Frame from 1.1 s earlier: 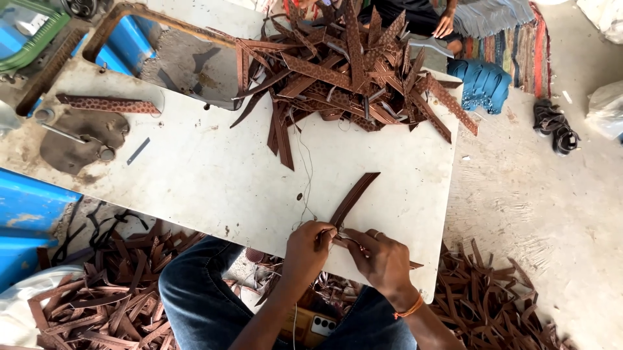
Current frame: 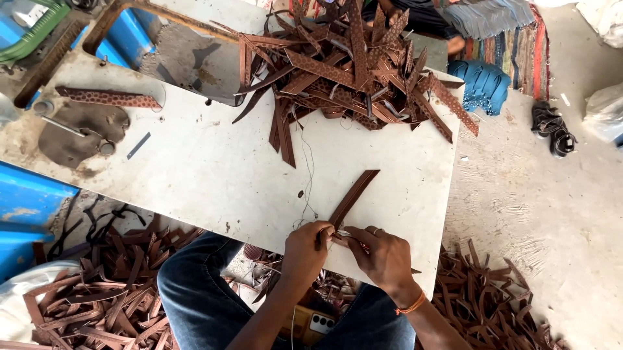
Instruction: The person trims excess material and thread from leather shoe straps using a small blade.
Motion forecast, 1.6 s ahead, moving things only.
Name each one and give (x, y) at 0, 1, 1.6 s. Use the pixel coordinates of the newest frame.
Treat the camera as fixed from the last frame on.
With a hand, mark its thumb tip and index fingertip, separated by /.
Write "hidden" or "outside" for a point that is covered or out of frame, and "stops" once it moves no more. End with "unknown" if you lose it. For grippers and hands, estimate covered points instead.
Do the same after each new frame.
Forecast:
left hand: (328, 230)/(331, 227) (322, 236)/(322, 231) (312, 223)/(316, 227)
right hand: (350, 239)/(351, 232) (342, 237)/(343, 230) (336, 237)/(339, 231)

